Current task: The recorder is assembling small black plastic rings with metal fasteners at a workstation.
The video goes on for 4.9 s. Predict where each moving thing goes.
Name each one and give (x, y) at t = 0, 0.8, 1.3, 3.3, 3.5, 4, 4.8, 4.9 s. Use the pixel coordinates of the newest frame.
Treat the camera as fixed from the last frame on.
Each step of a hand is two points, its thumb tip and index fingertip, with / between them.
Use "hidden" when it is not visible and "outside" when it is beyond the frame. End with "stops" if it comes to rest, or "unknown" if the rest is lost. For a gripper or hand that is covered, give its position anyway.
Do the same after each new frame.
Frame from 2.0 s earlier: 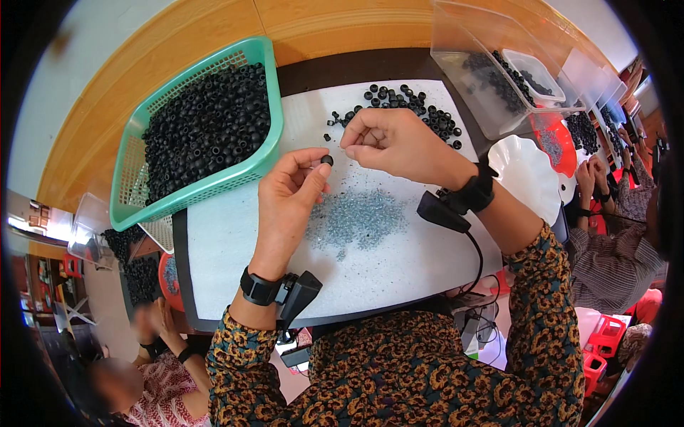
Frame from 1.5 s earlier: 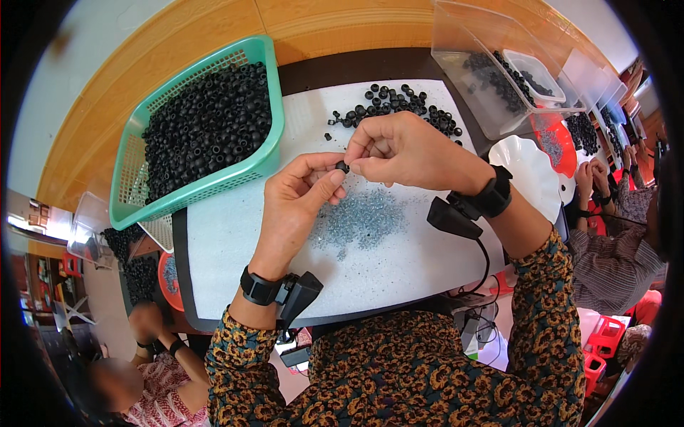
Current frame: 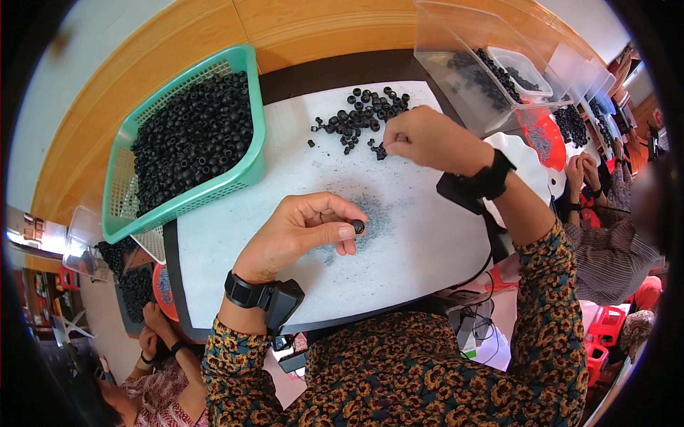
black plastic ring: (358, 226) (342, 192) hidden hidden hidden hidden hidden hidden
black plastic ring: hidden hidden hidden hidden hidden (328, 125) (327, 158) (324, 160)
left hand: (352, 231)/(362, 220) (339, 198)/(348, 188) unknown
right hand: (395, 145)/(398, 149) (366, 143)/(357, 141) (358, 182)/(350, 179) (407, 70)/(393, 73) (352, 127)/(350, 123) (334, 128)/(332, 123) (338, 162)/(329, 156) (336, 165)/(327, 158)

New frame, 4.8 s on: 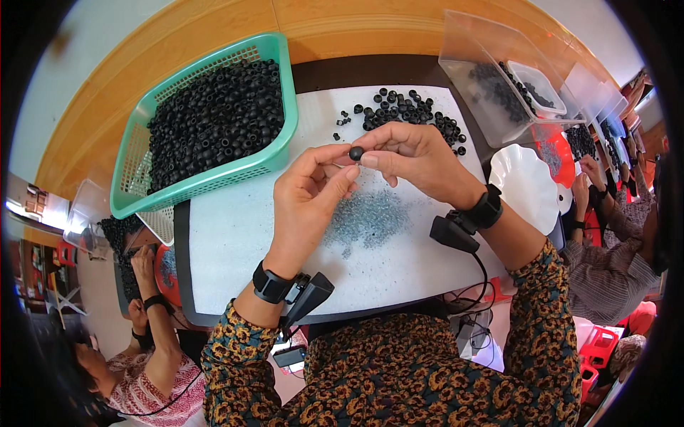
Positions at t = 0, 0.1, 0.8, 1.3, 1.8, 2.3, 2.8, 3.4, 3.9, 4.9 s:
black plastic ring: (356, 154) (354, 156) (350, 162) (353, 157) (353, 160) (355, 163) (356, 162) (375, 146) (359, 165) (326, 221)
left hand: (352, 172)/(350, 149) (352, 172)/(349, 151) (348, 173)/(348, 146) (349, 171)/(344, 164) (348, 171)/(343, 168) (349, 179)/(343, 174) (358, 178)/(350, 169) (343, 172)/(339, 167) (355, 178)/(360, 156) (327, 228)/(328, 212)
right hand: (367, 159)/(358, 152) (365, 161)/(356, 154) (361, 156)/(350, 160) (367, 151)/(355, 155) (363, 159)/(354, 153) (364, 163)/(356, 158) (364, 160)/(359, 156) (384, 142)/(378, 139) (372, 152)/(364, 161) (356, 147)/(354, 149)

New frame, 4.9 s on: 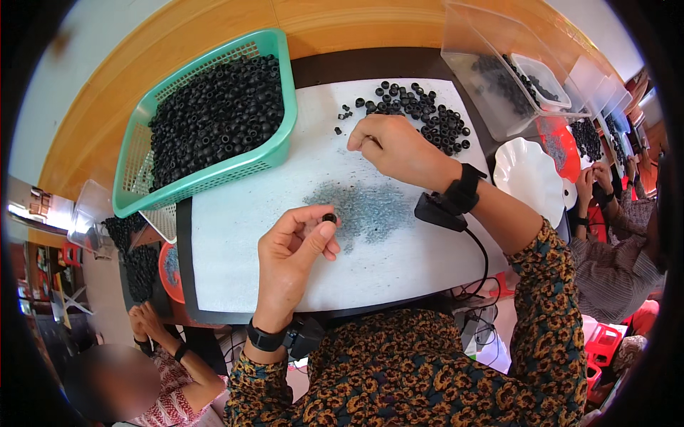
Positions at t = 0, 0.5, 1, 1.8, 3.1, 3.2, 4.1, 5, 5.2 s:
black plastic ring: (329, 219) (328, 218) (342, 209) (399, 240) (392, 249) (391, 248) (388, 235) stops
left hand: (330, 227)/(331, 210) (325, 227)/(330, 210) (337, 217)/(343, 201) (393, 251)/(402, 233) (386, 257)/(394, 241) (387, 257)/(393, 241) (385, 240)/(389, 228) (391, 248)/(395, 225) (388, 247)/(391, 226)
right hand: (359, 142)/(357, 144) (348, 151)/(348, 149) (360, 195)/(354, 194) (408, 241)/(406, 228) (441, 213)/(433, 198) (447, 187)/(443, 179) (433, 204)/(428, 193) (410, 236)/(400, 217) (409, 237)/(396, 219)

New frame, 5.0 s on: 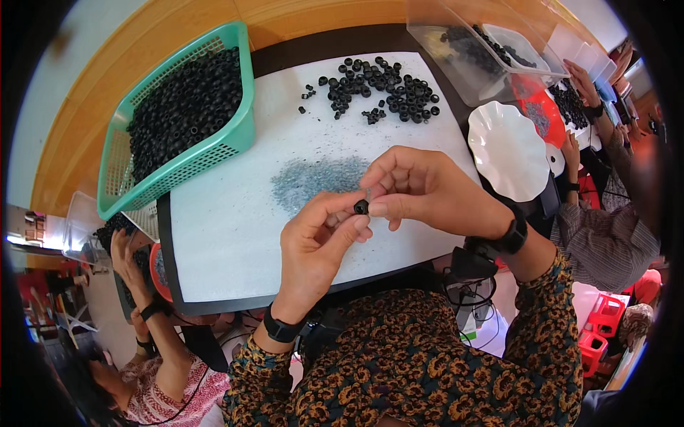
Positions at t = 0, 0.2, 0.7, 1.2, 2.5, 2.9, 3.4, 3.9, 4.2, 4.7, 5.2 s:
black plastic ring: (361, 207) (357, 207) (367, 218) (376, 219) (371, 199) (374, 201) (379, 216) (368, 205) hidden hidden hidden
left hand: (362, 222)/(364, 198) (359, 221)/(360, 199) (369, 232)/(368, 206) (378, 229)/(379, 203) (375, 211)/(372, 189) (376, 211)/(371, 190) (376, 223)/(381, 202) (369, 217)/(372, 187) (347, 207)/(333, 167) (348, 217)/(345, 186) (349, 220)/(350, 191)
right hand: (378, 207)/(367, 188) (376, 206)/(363, 190) (379, 210)/(374, 226) (387, 210)/(376, 225) (376, 194)/(391, 194) (379, 192)/(385, 194) (388, 201)/(380, 221) (382, 187)/(371, 211) (525, 23)/(480, 17) (385, 107)/(381, 103) (361, 85)/(352, 79)

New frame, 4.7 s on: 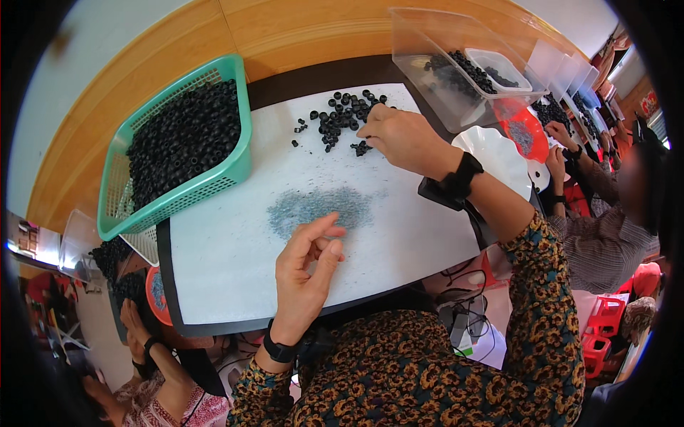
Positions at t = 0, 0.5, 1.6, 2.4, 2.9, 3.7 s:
black plastic ring: hidden hidden (329, 217) (339, 226) (344, 229) (340, 251)
left hand: (339, 245)/(335, 217) (340, 247)/(340, 220) (327, 237)/(319, 217) (332, 241)/(329, 229) (336, 239)/(334, 235) (338, 257)/(340, 244)
right hand: (371, 139)/(367, 135) (348, 118)/(340, 112) (339, 213)/(323, 215) (351, 222)/(340, 218) (356, 231)/(346, 222) (390, 226)/(375, 228)

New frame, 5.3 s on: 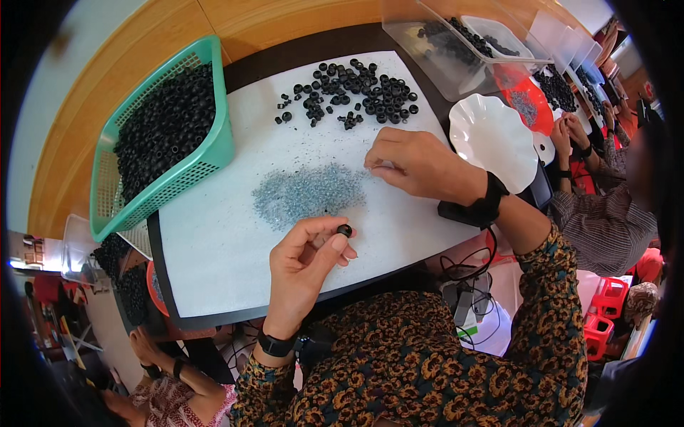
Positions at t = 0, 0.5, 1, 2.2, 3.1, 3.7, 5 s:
black plastic ring: (344, 231) (340, 216) (340, 219) (343, 229) (391, 263) (380, 269) (339, 210)
left hand: (341, 238)/(343, 224) (338, 225)/(337, 207) (340, 229)/(338, 210) (340, 238)/(341, 221) (384, 275)/(392, 258) (376, 278)/(380, 260) (337, 221)/(337, 200)
right hand: (383, 173)/(380, 167) (367, 192)/(357, 185) (359, 221)/(352, 215) (298, 111)/(297, 107) (334, 122)/(334, 120) (343, 138)/(334, 132) (357, 194)/(351, 183)

